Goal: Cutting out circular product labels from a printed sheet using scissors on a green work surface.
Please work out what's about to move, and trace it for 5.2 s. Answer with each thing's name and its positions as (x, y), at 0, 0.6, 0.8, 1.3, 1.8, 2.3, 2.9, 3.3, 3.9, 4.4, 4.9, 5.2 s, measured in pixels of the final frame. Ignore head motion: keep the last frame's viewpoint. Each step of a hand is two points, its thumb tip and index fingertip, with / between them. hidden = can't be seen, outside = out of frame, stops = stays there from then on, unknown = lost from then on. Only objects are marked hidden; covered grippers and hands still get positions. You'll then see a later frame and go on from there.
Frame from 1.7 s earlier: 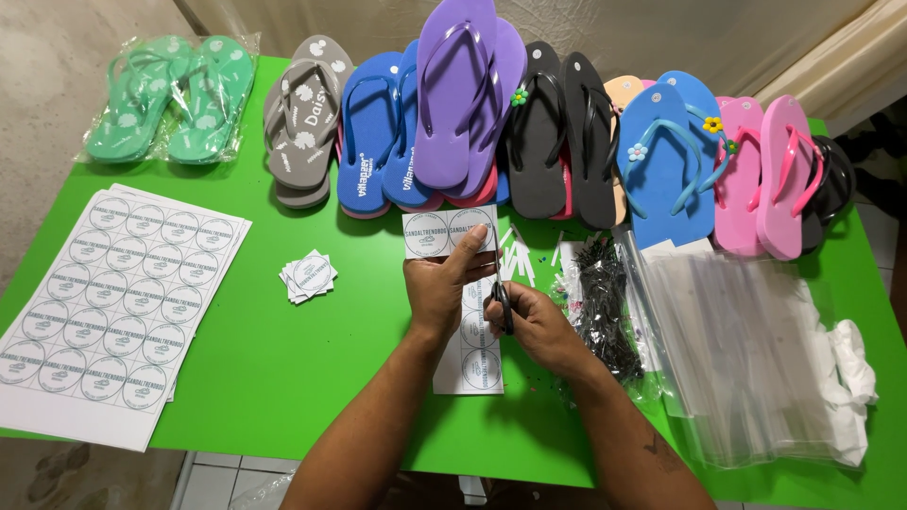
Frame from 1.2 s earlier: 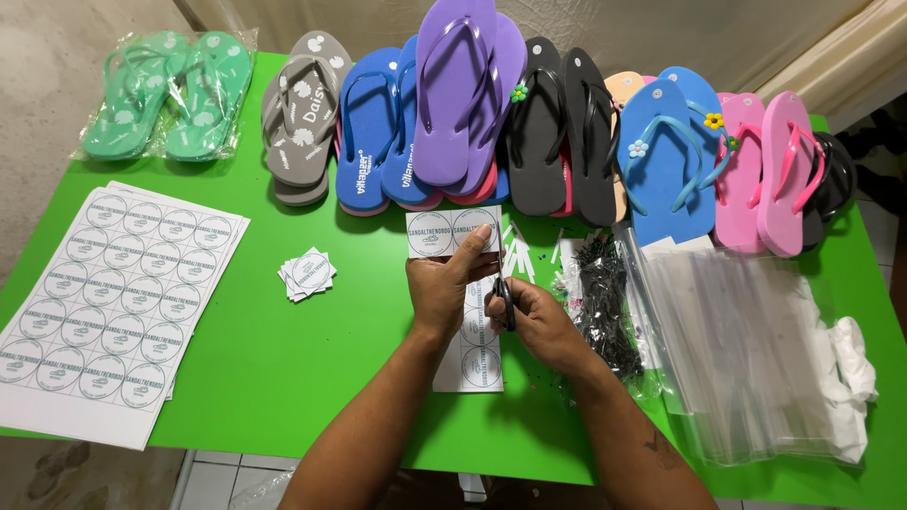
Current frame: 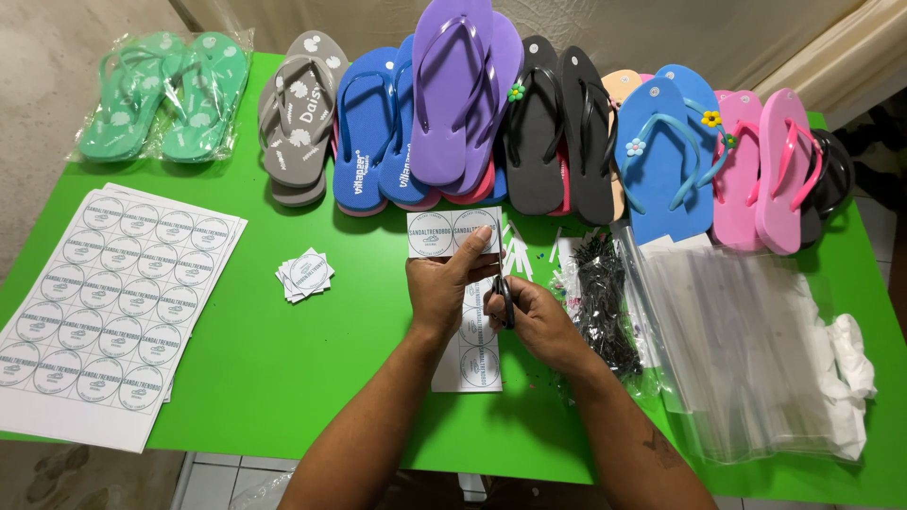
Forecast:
black-handled scissors: (505, 290) (508, 288) (508, 287) (509, 287) (512, 283) (513, 283) (511, 282) (576, 253) (586, 251) (589, 248) (550, 266) (525, 279)
small printed label piece: (453, 232) (457, 234) (457, 233) (458, 234) (463, 236) (464, 236) (464, 236) (472, 239) (501, 247) (473, 218) (464, 206) (464, 206)
left hand: (492, 234)/(482, 232) (492, 238)/(483, 233) (492, 237)/(483, 232) (492, 237)/(483, 233) (501, 241)/(489, 237) (500, 240)/(490, 237) (500, 240)/(490, 238) (511, 239)/(498, 233) (516, 242)/(505, 246) (462, 218)/(458, 227) (454, 218)/(452, 225) (453, 220)/(451, 225)
right hand: (490, 298)/(490, 310) (493, 293)/(493, 306) (492, 294)/(493, 307) (493, 295)/(493, 307) (497, 290)/(498, 303) (497, 289)/(501, 304) (495, 289)/(500, 304) (577, 251)/(541, 248) (540, 257)/(569, 241) (616, 248)/(545, 255) (567, 263)/(509, 288) (520, 281)/(503, 316)

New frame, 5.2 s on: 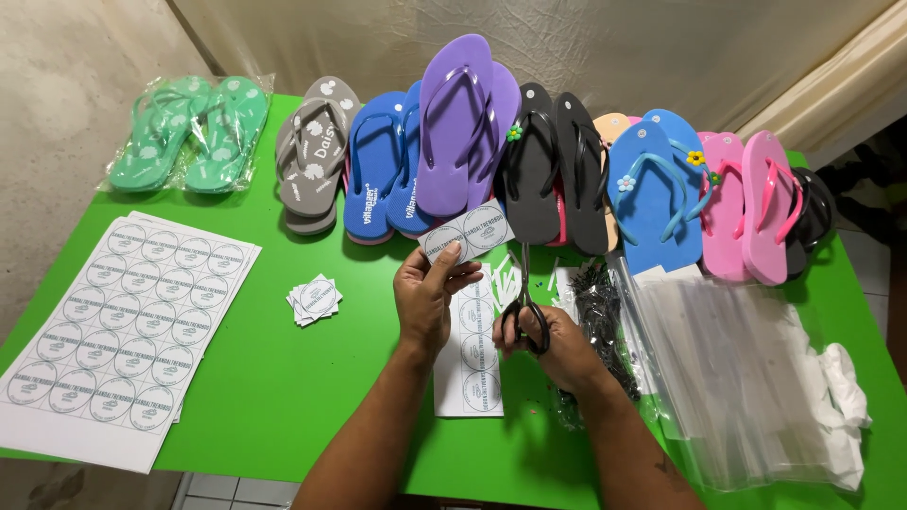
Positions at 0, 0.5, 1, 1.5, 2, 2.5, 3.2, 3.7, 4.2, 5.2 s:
black-handled scissors: (524, 303) (512, 320) (514, 319) (512, 321) stops
small printed label piece: (466, 234) (491, 250) (508, 264) (506, 265) (507, 265) (506, 264) (501, 259) stops
left hand: (456, 247)/(454, 252) (479, 258)/(474, 265) (501, 267)/(493, 274) (500, 269)/(490, 276) (500, 268)/(490, 277) (500, 269)/(491, 275) (495, 265)/(487, 272) (490, 263)/(482, 270) (490, 263)/(482, 271) (486, 252)/(479, 261)
right hand: (519, 305)/(503, 339) (507, 327)/(488, 351) (506, 324)/(496, 351) (496, 324)/(495, 352) (503, 326)/(497, 352) (499, 322)/(497, 353) (495, 321)/(498, 350) (493, 321)/(499, 352) stops

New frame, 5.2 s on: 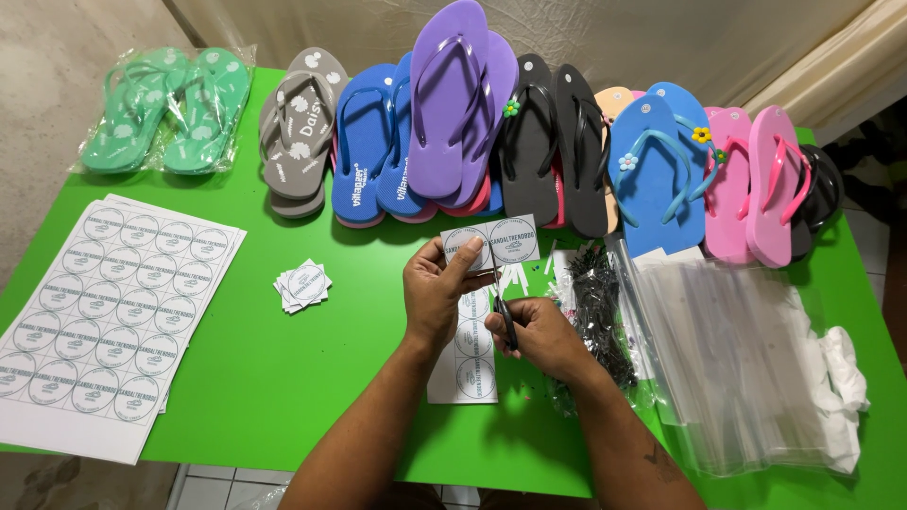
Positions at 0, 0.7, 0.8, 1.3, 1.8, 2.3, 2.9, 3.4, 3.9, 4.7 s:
small printed label piece: (489, 244) (494, 249) (495, 250) (493, 247) (495, 250) (489, 256) (488, 265) (485, 266) (478, 268) (463, 269)
left hand: (479, 238)/(472, 247) (485, 244)/(478, 251) (485, 243)/(478, 251) (482, 246)/(475, 254) (483, 241)/(476, 251) (487, 246)/(476, 253) (495, 257)/(481, 261) (494, 256)/(480, 260) (491, 256)/(480, 253) (503, 269)/(475, 231)

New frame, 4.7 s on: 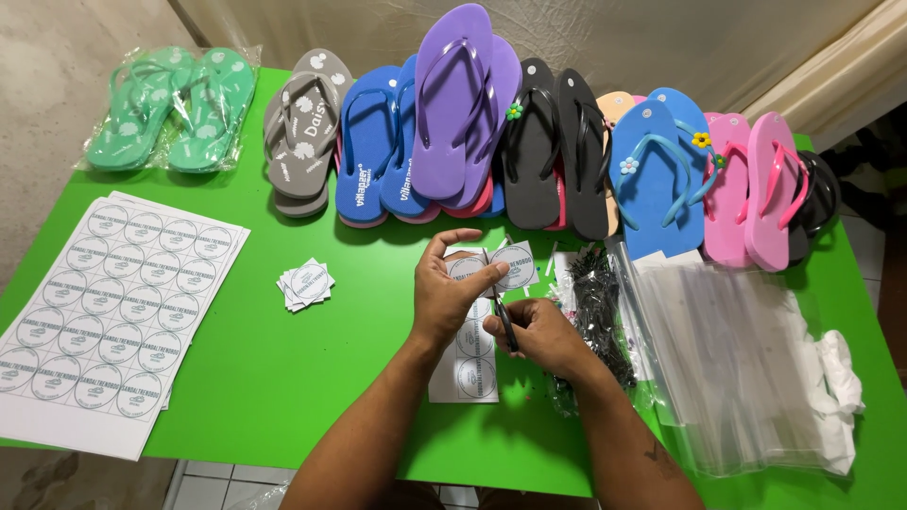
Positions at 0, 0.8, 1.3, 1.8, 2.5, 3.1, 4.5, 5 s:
black-handled scissors: (500, 307) (582, 275) (603, 279) (586, 289) stops
small printed label piece: (466, 269) (467, 271) (488, 270) (495, 267) (516, 270) (388, 242) (306, 278) (303, 280)
single square-cut label: (512, 266) (498, 251) (539, 254) (517, 265) (520, 268) (388, 238) (308, 277) (303, 280)
left hand: (506, 270)/(478, 232) (489, 251)/(471, 244) (464, 236)/(490, 242) (508, 270)/(495, 239) (513, 271)/(505, 250) (388, 245)/(371, 221) (318, 281)/(290, 243) (334, 267)/(281, 239)
right hand: (480, 320)/(503, 344) (535, 278)/(559, 261) (554, 264)/(582, 259) (539, 269)/(578, 267) (530, 271)/(564, 266) stops

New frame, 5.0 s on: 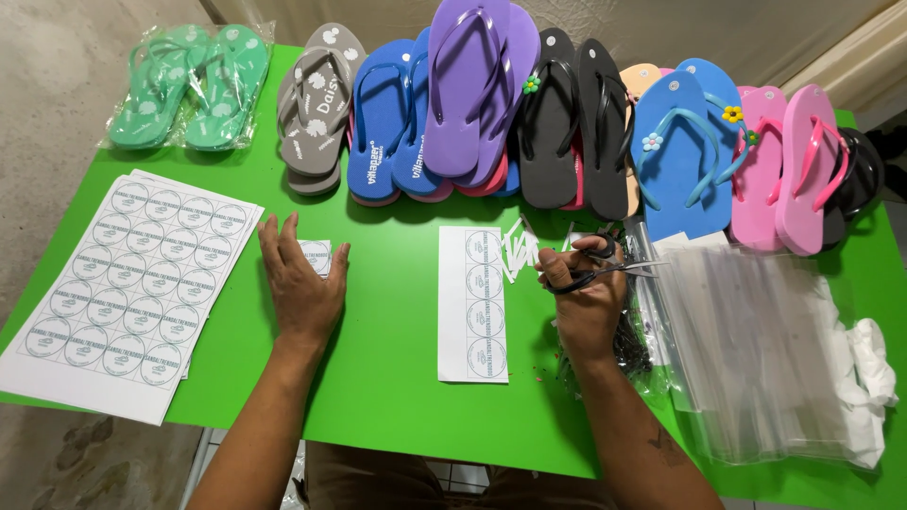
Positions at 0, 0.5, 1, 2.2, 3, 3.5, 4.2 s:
black-handled scissors: (598, 268) (574, 271) (543, 276) (627, 253) (583, 249) (529, 284) (524, 293)
long strip of printed labels: (472, 303) (472, 303) (497, 296) (556, 308) (556, 194) (466, 155) (472, 162)
left hand: (345, 244)/(293, 216) (447, 305)/(422, 280) (446, 303)/(417, 278) (498, 320)/(502, 291) (524, 229)/(517, 216) (466, 201)/(459, 192) (486, 209)/(477, 195)
right hand: (543, 250)/(572, 243) (532, 256)/(551, 251) (499, 290)/(527, 265) (570, 255)/(608, 229) (535, 253)/(574, 233) (518, 285)/(508, 304) (507, 292)/(523, 324)

